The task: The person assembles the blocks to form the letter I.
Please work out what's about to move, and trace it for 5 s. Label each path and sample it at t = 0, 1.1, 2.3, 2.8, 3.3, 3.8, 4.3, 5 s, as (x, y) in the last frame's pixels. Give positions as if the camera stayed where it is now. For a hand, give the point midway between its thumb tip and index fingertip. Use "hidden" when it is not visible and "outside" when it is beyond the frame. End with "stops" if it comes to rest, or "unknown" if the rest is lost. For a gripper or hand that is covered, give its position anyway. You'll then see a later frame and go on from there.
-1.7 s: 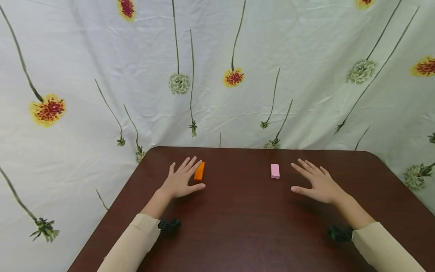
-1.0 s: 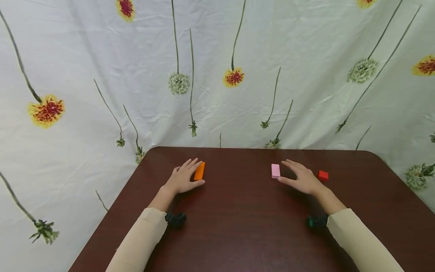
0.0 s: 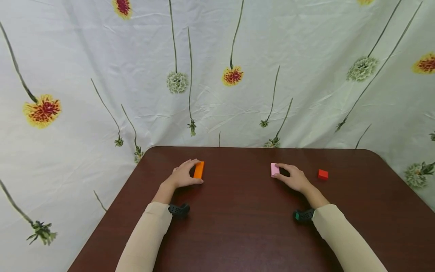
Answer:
orange rectangular block: (199, 170) (199, 170) (205, 168) (211, 167) (219, 166) (226, 167) (232, 168) (241, 174)
left hand: (193, 171) (193, 171) (199, 169) (206, 167) (214, 167) (220, 167) (227, 168) (236, 174)

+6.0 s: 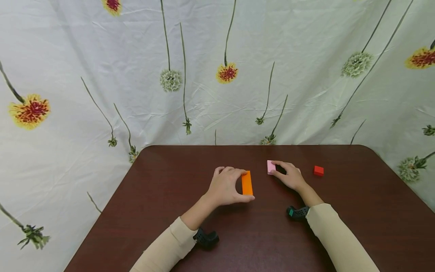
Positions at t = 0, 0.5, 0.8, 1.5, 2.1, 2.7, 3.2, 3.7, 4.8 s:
orange rectangular block: (247, 184) (252, 189) (254, 191) (254, 194) stops
left hand: (242, 184) (246, 190) (248, 191) (249, 195) (249, 196) (249, 193) stops

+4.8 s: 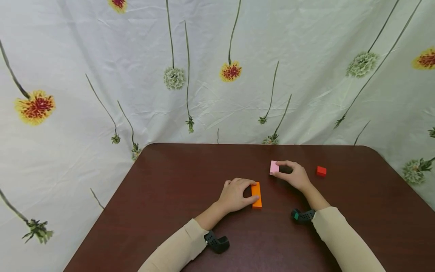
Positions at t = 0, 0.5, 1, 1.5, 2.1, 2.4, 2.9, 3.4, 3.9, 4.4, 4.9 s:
pink rectangular block: (275, 168) (273, 170) (270, 173) (270, 175) (269, 182) (269, 187) (267, 191) (265, 198) (261, 211) (258, 217) (258, 222)
right hand: (266, 168) (264, 170) (262, 174) (262, 176) (261, 184) (262, 188) (259, 192) (257, 199) (252, 212) (250, 218) (250, 223)

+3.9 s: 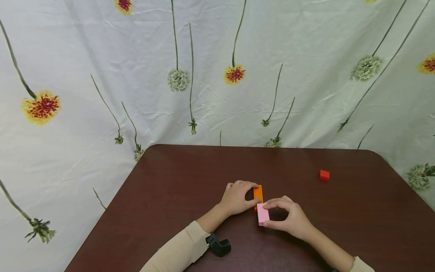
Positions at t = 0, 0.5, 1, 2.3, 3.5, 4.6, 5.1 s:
pink rectangular block: (263, 214) (260, 220) stops
left hand: (251, 192) (251, 192) (251, 192) (251, 192) (251, 192) (251, 205) unknown
right hand: (254, 215) (252, 221) stops

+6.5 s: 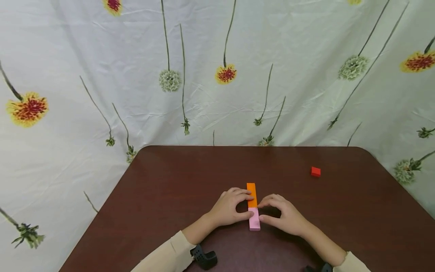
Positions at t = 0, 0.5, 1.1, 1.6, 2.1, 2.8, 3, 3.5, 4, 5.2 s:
small red cube block: (315, 172) (315, 172) (315, 172) (315, 172) (315, 172) (315, 172) (315, 172) (315, 171) (309, 169) (294, 167)
right hand: (250, 212) (266, 191) (292, 172) (303, 168) (308, 165) (307, 171) (307, 172) (307, 172) (301, 169) (287, 167)

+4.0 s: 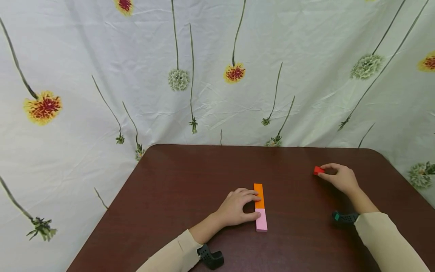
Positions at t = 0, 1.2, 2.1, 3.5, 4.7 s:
small red cube block: (319, 171) (303, 169) (288, 169) (268, 173) (258, 175)
right hand: (310, 171) (296, 168) (281, 169) (261, 172) (251, 175)

